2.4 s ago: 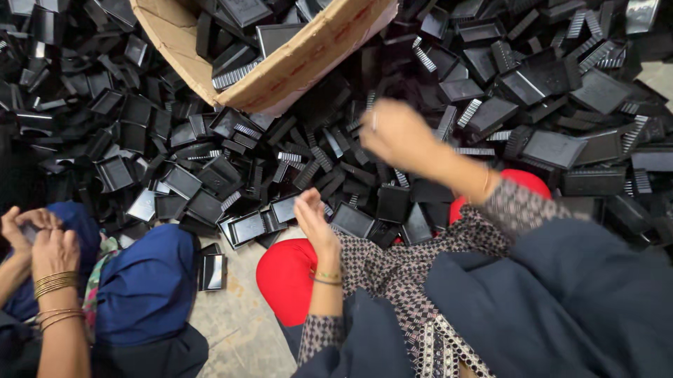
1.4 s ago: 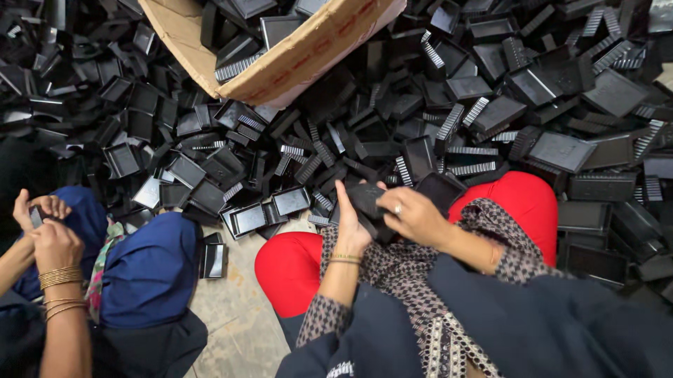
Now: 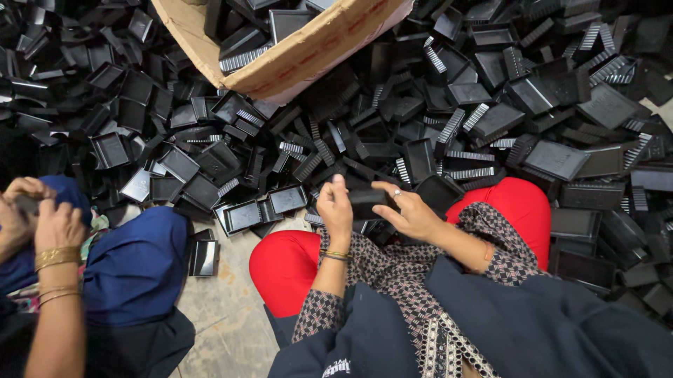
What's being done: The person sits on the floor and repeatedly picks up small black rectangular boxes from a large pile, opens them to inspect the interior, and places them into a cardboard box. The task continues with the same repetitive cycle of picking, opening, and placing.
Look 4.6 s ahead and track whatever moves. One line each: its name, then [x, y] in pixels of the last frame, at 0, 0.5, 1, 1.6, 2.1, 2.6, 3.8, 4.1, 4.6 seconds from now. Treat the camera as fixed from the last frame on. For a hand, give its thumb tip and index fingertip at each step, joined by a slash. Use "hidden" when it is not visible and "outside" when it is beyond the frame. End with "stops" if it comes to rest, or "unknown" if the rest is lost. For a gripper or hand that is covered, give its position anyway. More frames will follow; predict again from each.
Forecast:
black plastic box: hidden hidden [390, 207] [381, 209] [373, 190] [367, 199] hidden hidden hidden
black plastic box: hidden hidden hidden hidden hidden hidden [368, 183] [353, 207] [394, 189]
left hand: [335, 178]/[343, 194] [286, 190]/[298, 177] [384, 210]/[377, 185] [353, 195]/[370, 197] [333, 176]/[359, 167] [325, 176]/[351, 184] [346, 176]/[338, 167] [331, 185]/[327, 189] [361, 167]/[373, 163]

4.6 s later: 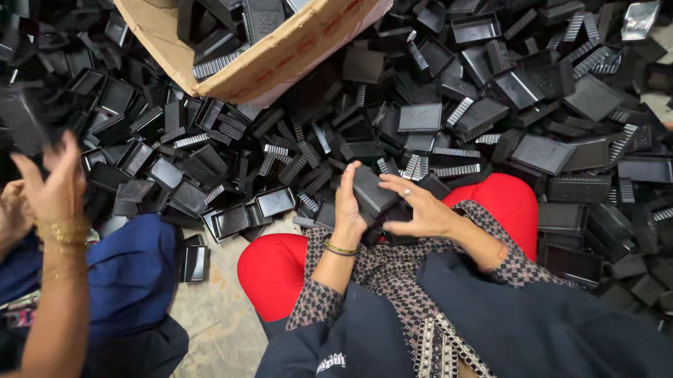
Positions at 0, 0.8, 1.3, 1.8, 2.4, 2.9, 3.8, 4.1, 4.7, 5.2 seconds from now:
black plastic box: [374, 192] [364, 195] [298, 131] [204, 40] stops
black plastic box: hidden hidden hidden [343, 198] [314, 222] [345, 230] [356, 195] [357, 193] [344, 199] hidden
black plastic box lid: [420, 118] [420, 118] [420, 118] [420, 118] [420, 118] [413, 144] [409, 160] stops
left hand: [347, 167]/[360, 162] [326, 177]/[345, 181] [280, 181]/[293, 168] [340, 189]/[338, 182] [295, 198]/[301, 195] [333, 201]/[337, 200] [310, 176]/[342, 163] [350, 179]/[342, 163] [339, 188]/[327, 165] [297, 209]/[293, 200]
right hand: [388, 223]/[383, 189] [374, 218]/[375, 195] [315, 50]/[327, 32] [359, 215]/[362, 201] [391, 147]/[389, 143] [402, 124]/[405, 125] [365, 211]/[361, 185] [363, 214]/[362, 183] [368, 200]/[356, 192] [357, 145]/[364, 137]

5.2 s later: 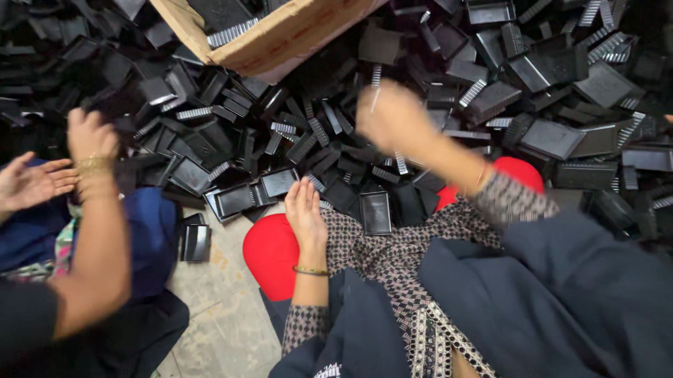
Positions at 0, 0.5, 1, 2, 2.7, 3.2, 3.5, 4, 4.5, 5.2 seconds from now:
black plastic box: [375, 212] [374, 224] [347, 220] [354, 212] [359, 178] [360, 187] [395, 23] [295, 14] [213, 6] [213, 6]
black plastic box: hidden hidden hidden hidden hidden hidden hidden hidden [316, 209] [388, 164]
left hand: [301, 189]/[297, 180] [367, 198]/[368, 184] [313, 189]/[336, 188] [348, 183]/[347, 178] [310, 166]/[339, 151] [359, 173]/[347, 149] [315, 162]/[308, 146] [323, 182]/[330, 181] [301, 194]/[297, 182] [371, 154]/[379, 153]
right hand: [370, 122]/[377, 114] [381, 184]/[378, 183] [368, 130]/[373, 129] [410, 117]/[410, 106] [371, 197]/[366, 171] [375, 191]/[365, 176] [396, 34]/[405, 6] [385, 159]/[391, 150] [321, 112]/[319, 100] [384, 187]/[400, 144]

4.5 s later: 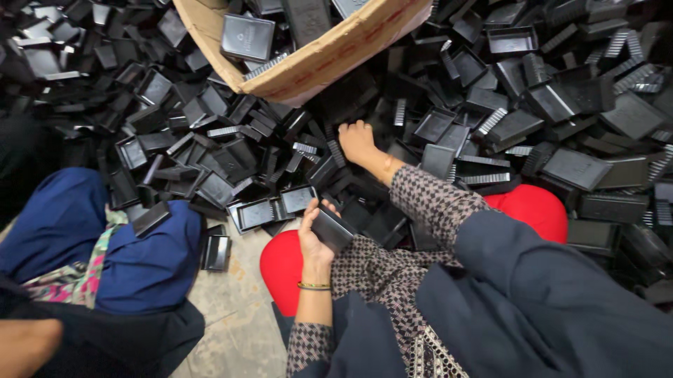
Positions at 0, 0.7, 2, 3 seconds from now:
black plastic box: [332, 228] [404, 187] hidden hidden
left hand: [318, 212]/[315, 200] [388, 177]/[396, 175] [321, 189]/[322, 180] [382, 184]/[372, 176]
right hand: [341, 133]/[339, 122] [399, 210]/[417, 168] [384, 46]/[395, 44] [383, 215]/[385, 199]

